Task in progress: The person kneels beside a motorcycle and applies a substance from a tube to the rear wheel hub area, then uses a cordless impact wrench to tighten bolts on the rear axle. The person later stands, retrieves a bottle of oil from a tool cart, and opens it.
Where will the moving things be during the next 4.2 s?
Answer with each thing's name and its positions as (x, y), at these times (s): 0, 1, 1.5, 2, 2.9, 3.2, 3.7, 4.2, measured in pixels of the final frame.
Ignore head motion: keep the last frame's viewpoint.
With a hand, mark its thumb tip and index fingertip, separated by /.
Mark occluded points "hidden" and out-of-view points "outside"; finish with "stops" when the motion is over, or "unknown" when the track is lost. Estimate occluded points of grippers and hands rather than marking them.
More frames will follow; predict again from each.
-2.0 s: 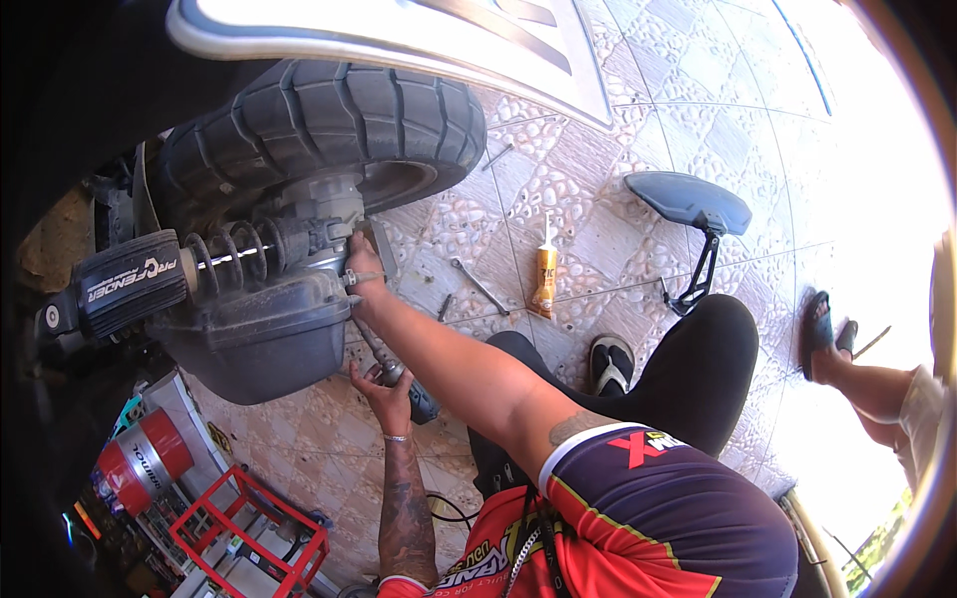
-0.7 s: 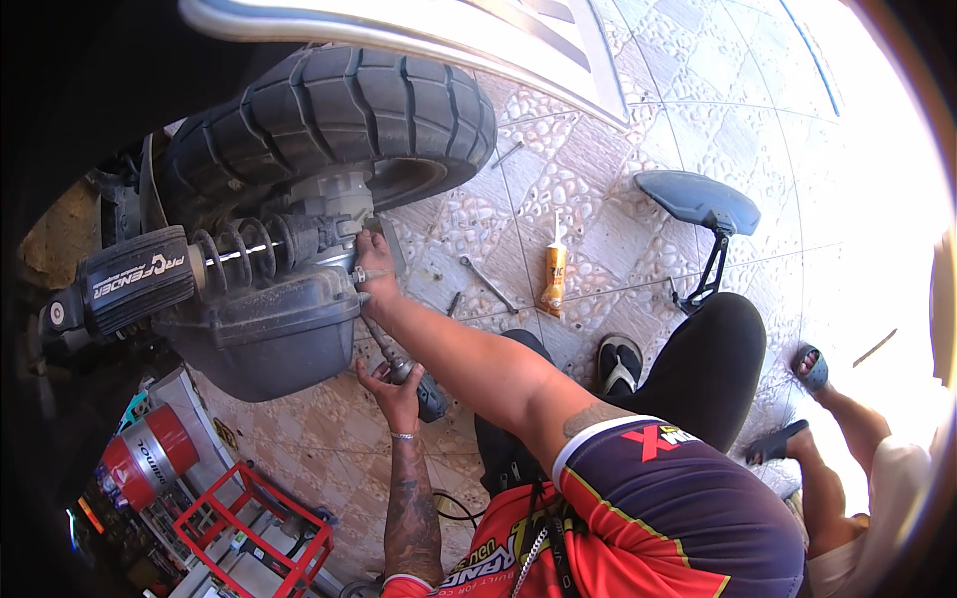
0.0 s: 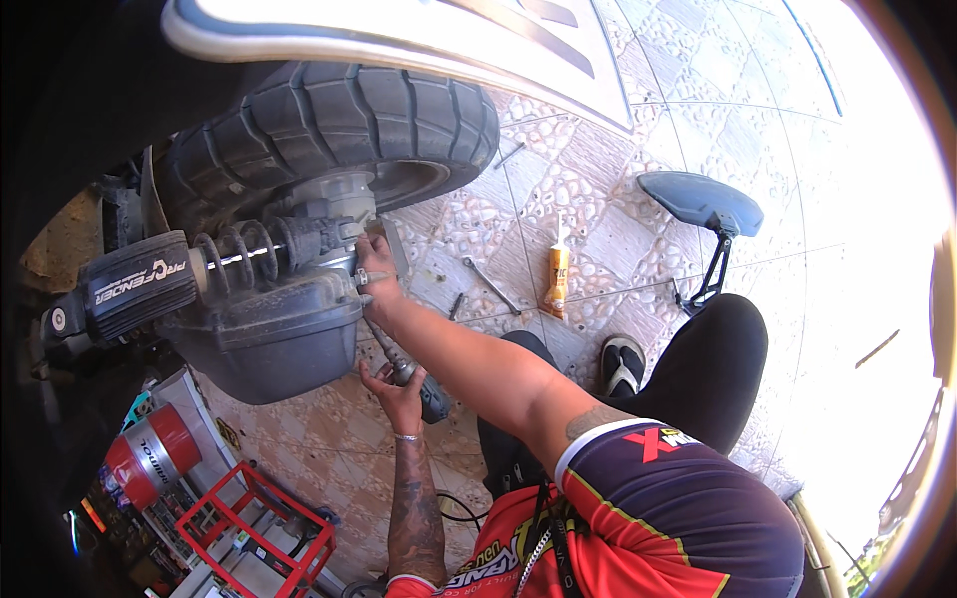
silver wrench: (492, 286) (486, 279) (419, 259) (390, 228) (395, 247) (393, 239) (391, 253) (390, 238)
right hand: (364, 232)/(350, 236) (499, 278)/(502, 275) (444, 268)/(439, 261) (406, 254)/(410, 253) (425, 256)/(422, 249) (414, 254)/(411, 248) (407, 256)/(404, 248) (426, 243)/(423, 240)

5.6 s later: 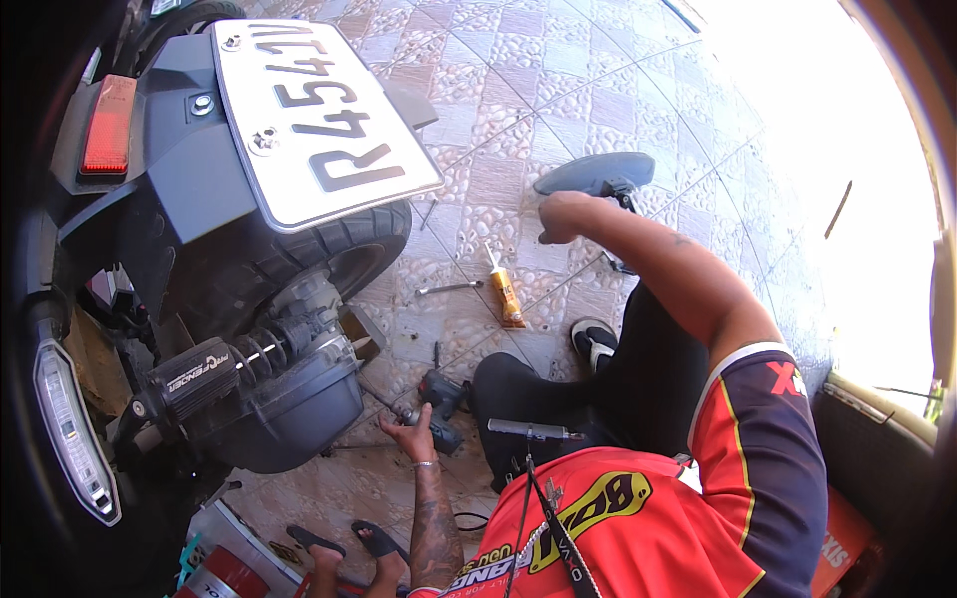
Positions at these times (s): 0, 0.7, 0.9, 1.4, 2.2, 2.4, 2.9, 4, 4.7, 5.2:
grey mudguard with black bracket: (598, 173) (596, 175) (595, 177) (505, 211) (393, 232) (371, 245) (343, 275) (278, 287) (296, 266) (305, 251)
left hand: (428, 405)/(382, 413) (421, 408)/(376, 414) (424, 411)/(374, 424) (427, 387)/(384, 391) (392, 347)/(375, 343) (383, 342)/(368, 339) (363, 341)/(349, 338) (346, 342)/(347, 341) (339, 339)/(341, 340) (333, 341)/(340, 341)
right hand: (542, 243)/(556, 229) (619, 227)/(644, 215) (617, 227)/(631, 219) (534, 288)/(547, 284) (421, 314)/(424, 302) (406, 316)/(415, 301) (397, 321)/(407, 307) (382, 319)/(390, 292) (376, 321)/(387, 292) (371, 315)/(386, 292)

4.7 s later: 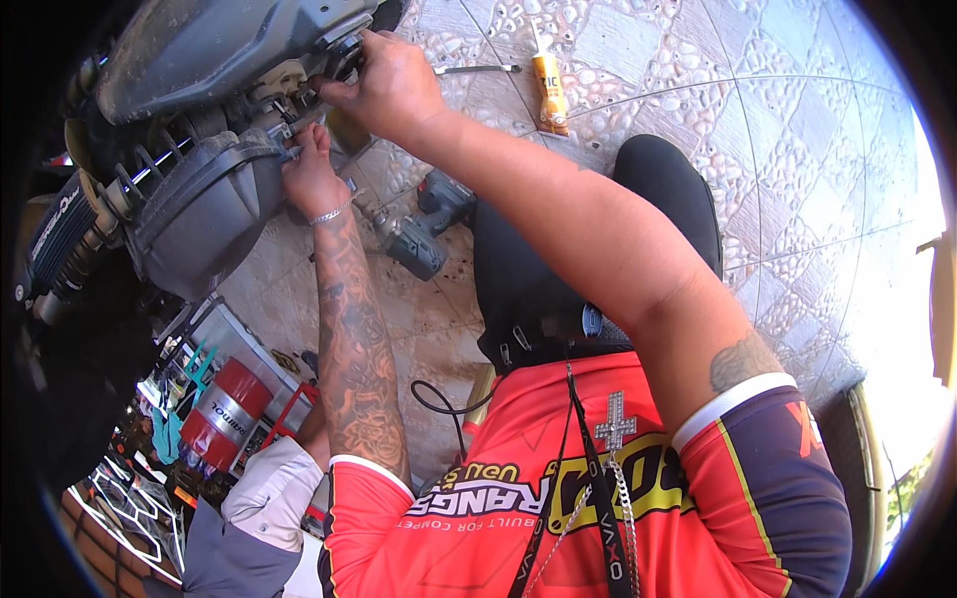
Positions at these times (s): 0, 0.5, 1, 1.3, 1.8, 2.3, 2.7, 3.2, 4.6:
grey mudguard with black bracket: (232, 45) (246, 25) (261, 11) (277, 0) outside outside outside outside outside
right hand: (324, 94)/(351, 56) (320, 87)/(350, 56) (316, 81)/(350, 53) (324, 83)/(353, 54) (327, 84)/(357, 63) (318, 81)/(350, 59) (313, 67)/(348, 49) stops

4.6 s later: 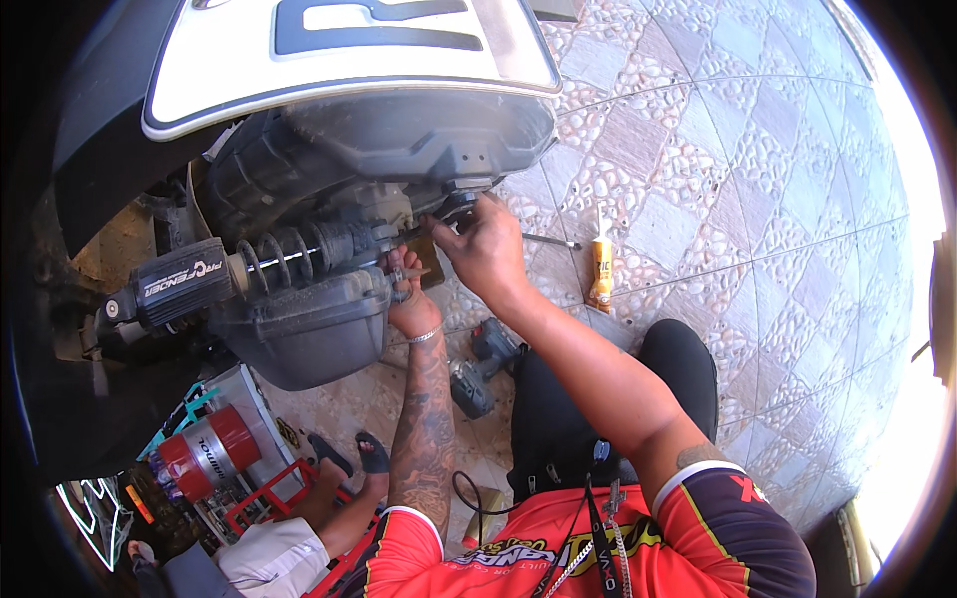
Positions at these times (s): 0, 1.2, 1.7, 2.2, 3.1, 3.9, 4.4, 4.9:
long steel bolt: (549, 147) hidden (422, 266) (421, 260) hidden hidden hidden hidden
right hand: (434, 228)/(456, 212) (568, 169)/(565, 168) (422, 271)/(422, 271) (419, 263)/(418, 254) (418, 257)/(417, 258) (422, 248)/(415, 252) stops

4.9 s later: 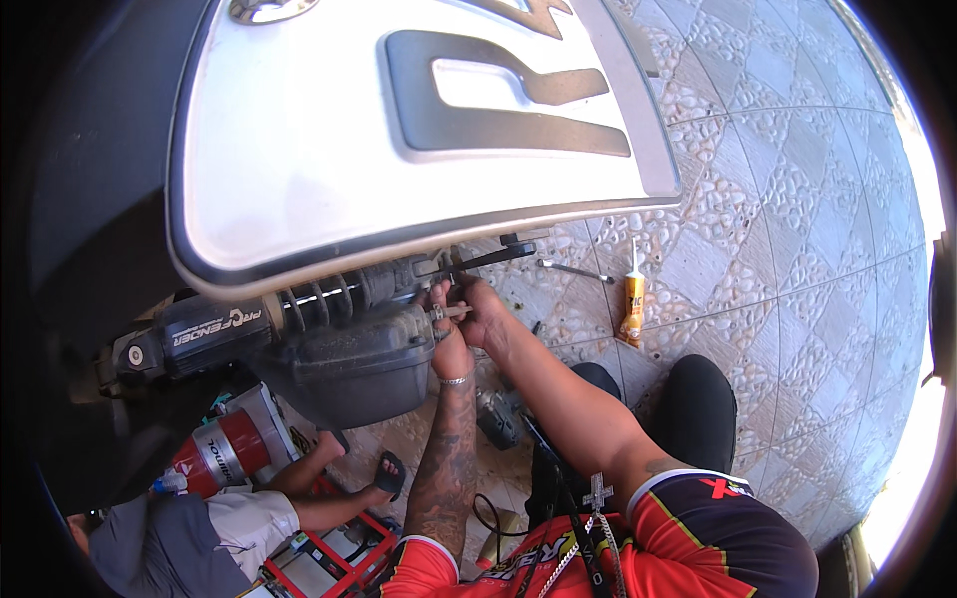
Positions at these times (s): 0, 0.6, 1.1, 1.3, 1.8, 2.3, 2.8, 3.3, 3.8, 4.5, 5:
left hand: (434, 294)/(433, 285) (436, 293)/(427, 283) (447, 314)/(437, 300) (446, 326)/(446, 316) (459, 363)/(433, 353) (493, 395)/(454, 389) (511, 397)/(471, 391) (518, 421)/(484, 403) (517, 433)/(485, 413) (512, 438)/(481, 417) (508, 438)/(479, 403)
right hand: (457, 272)/(446, 283) (458, 269)/(441, 281) (435, 288)/(434, 296) (433, 284)/(432, 295) (433, 275)/(427, 282) (603, 311)/(593, 322) (487, 394)/(496, 369) (528, 411)/(513, 394) (527, 419)/(515, 409) (523, 438)/(503, 403) (525, 421)/(505, 387)

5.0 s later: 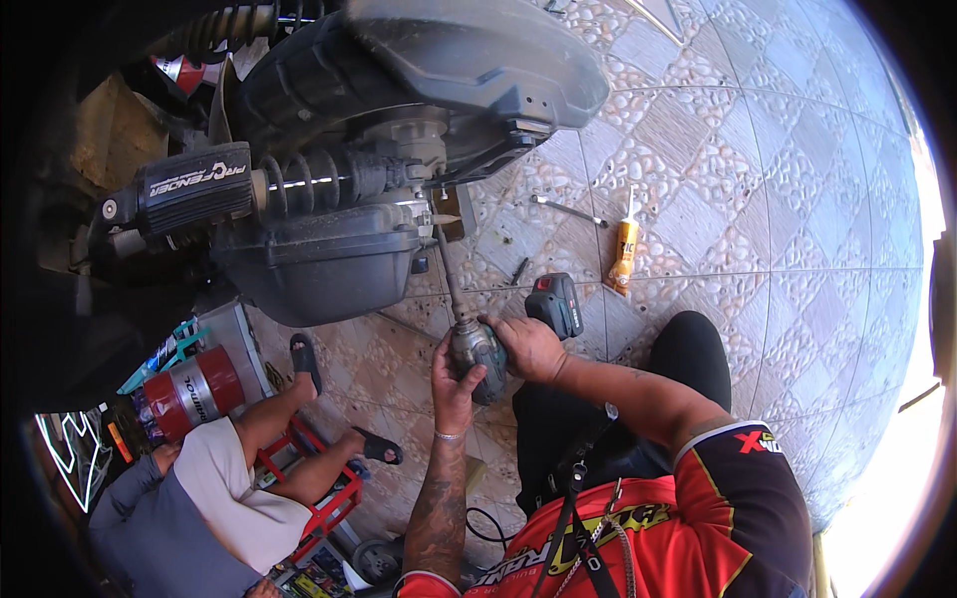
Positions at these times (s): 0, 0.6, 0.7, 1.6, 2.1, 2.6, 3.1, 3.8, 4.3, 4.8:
cordless impact wrench: (477, 356) (473, 357) (472, 358) (469, 357) (452, 361) (453, 357) (452, 355) (456, 360) (471, 363) (474, 355)
left hand: (485, 368)/(457, 331) (481, 370)/(451, 331) (480, 370)/(449, 331) (476, 366)/(447, 329) (456, 367)/(429, 331) (458, 360)/(431, 326) (454, 356)/(431, 320) (457, 358)/(438, 324) (473, 363)/(454, 330) (475, 355)/(457, 323)
right hand: (503, 356)/(486, 316) (500, 353)/(482, 317) (499, 353)/(480, 317) (496, 354)/(481, 318) (475, 355)/(472, 334) (478, 348)/(475, 329) (478, 345)/(477, 329) (490, 348)/(477, 322) (501, 354)/(493, 332) (503, 345)/(496, 327)

